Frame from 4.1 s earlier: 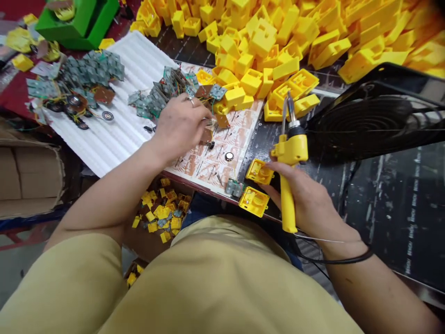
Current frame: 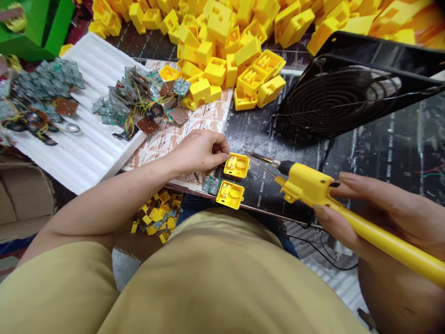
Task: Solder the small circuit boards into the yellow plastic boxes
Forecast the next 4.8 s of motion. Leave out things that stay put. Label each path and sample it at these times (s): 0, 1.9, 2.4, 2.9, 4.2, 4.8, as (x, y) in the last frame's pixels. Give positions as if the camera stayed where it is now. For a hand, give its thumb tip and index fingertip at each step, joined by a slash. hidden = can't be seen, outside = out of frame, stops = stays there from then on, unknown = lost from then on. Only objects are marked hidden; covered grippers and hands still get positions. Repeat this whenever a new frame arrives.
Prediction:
yellow soldering gun: (316, 192) hidden (348, 177) (351, 174) (290, 158) (281, 165)
yellow plastic box: (200, 89) (200, 89) (202, 94) (235, 162) (228, 164) (241, 171)
yellow plastic box: hidden hidden hidden (266, 166) (269, 178) (264, 185)
left hand: (223, 158)/(223, 160) (222, 212)/(229, 195) (206, 106)/(199, 82) (229, 175)/(237, 147) (228, 152)/(226, 148) (203, 173)/(205, 146)

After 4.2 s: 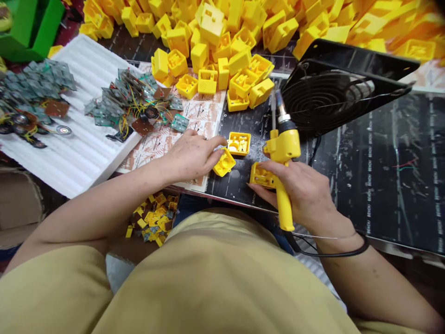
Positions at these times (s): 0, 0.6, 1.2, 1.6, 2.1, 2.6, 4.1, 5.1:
yellow soldering gun: (282, 156) (274, 163) (242, 169) (279, 158) (289, 153) (226, 152) hidden (273, 207)
yellow plastic box: hidden (191, 165) (185, 167) (204, 167) (204, 167) (204, 167) (209, 174) (212, 174)
yellow plastic box: (224, 163) (237, 169) stops
small green circuit board with wires: hidden hidden hidden hidden (125, 0) (180, 172) (198, 187) (204, 186)
left hand: (223, 152)/(221, 148) (200, 172)/(201, 146) (195, 179)/(202, 153) (212, 153)/(206, 134) outside (179, 161)/(189, 169) (203, 175)/(202, 178) (208, 173)/(208, 173)
right hand: (252, 180)/(261, 164) (261, 193)/(256, 178) (223, 197)/(224, 182) (250, 185)/(250, 165) (254, 184)/(262, 159) (214, 179)/(205, 165) unknown

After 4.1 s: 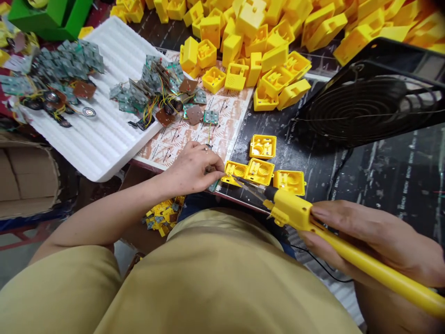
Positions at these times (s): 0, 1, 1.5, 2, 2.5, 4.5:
yellow soldering gun: hidden (299, 216) (307, 221) (295, 222) (318, 216) hidden

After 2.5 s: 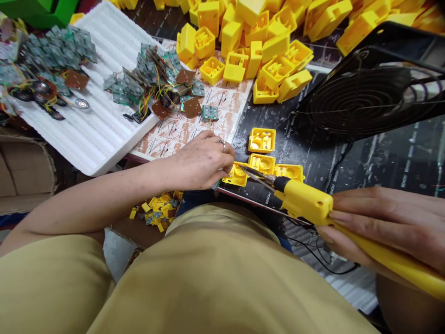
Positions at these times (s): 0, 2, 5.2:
yellow plastic box: (236, 174) (228, 171) (215, 176)
yellow plastic box: (261, 164) (261, 164) (244, 162)
left hand: (225, 171)/(222, 176) (217, 160)/(216, 164) (223, 159)/(221, 162)

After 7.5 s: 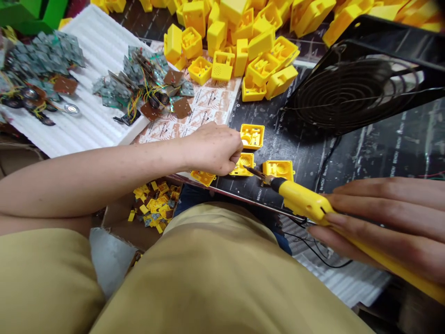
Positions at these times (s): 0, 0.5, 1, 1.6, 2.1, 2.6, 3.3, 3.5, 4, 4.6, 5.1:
yellow soldering gun: hidden hidden hidden (326, 189) (350, 168) (308, 152) (298, 153) (293, 156) (286, 156) (239, 137) (249, 145)
yellow plastic box: (203, 176) (203, 176) (203, 176) (203, 176) (205, 175) (135, 189) hidden hidden hidden hidden hidden
yellow plastic box: (243, 164) (242, 163) (239, 160) (240, 159) (240, 159) (160, 201) hidden hidden hidden hidden hidden
yellow plastic box: (252, 136) (252, 136) (252, 136) (252, 136) (252, 136) (252, 136) (229, 170) (232, 168) (234, 157) (227, 158) (227, 165)
yellow plastic box: (279, 171) (279, 171) (279, 171) (279, 171) (279, 171) (274, 169) (274, 171) (268, 172) (263, 173) hidden hidden
left hand: (227, 162)/(228, 166) (229, 158)/(229, 159) (228, 149)/(227, 150) (228, 150)/(226, 150) (231, 157)/(232, 140) (185, 192)/(195, 159) (221, 167)/(249, 162) (238, 183)/(240, 158) (190, 116)/(193, 108) (179, 83)/(184, 74) (155, 27)/(156, 46)

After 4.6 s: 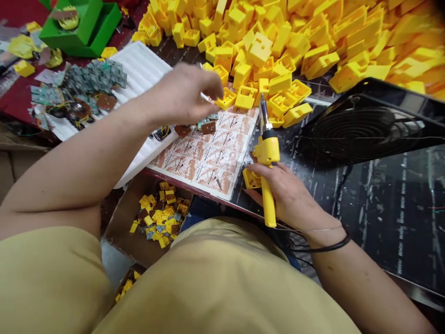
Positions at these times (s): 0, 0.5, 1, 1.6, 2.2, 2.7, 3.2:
yellow soldering gun: (266, 160) (277, 167) (289, 166) (296, 170) (306, 180) (297, 173) (361, 225)
yellow plastic box: (252, 177) (255, 184) (263, 184) (261, 187) stops
small brown circuit board with wires: hidden (201, 93) (217, 9) (216, 174) (213, 178) (212, 168) hidden
left hand: (216, 110)/(220, 102) (207, 68)/(200, 79) (242, 146)/(233, 134) (229, 144)/(232, 150) (229, 164)/(223, 164) (226, 157)/(221, 158) (239, 178)/(239, 180)
right hand: (249, 188)/(247, 171) (255, 194)/(254, 173) (256, 192)/(264, 172) (260, 199)/(271, 177) (272, 203)/(281, 190) (260, 194)/(266, 184) (353, 233)/(374, 208)

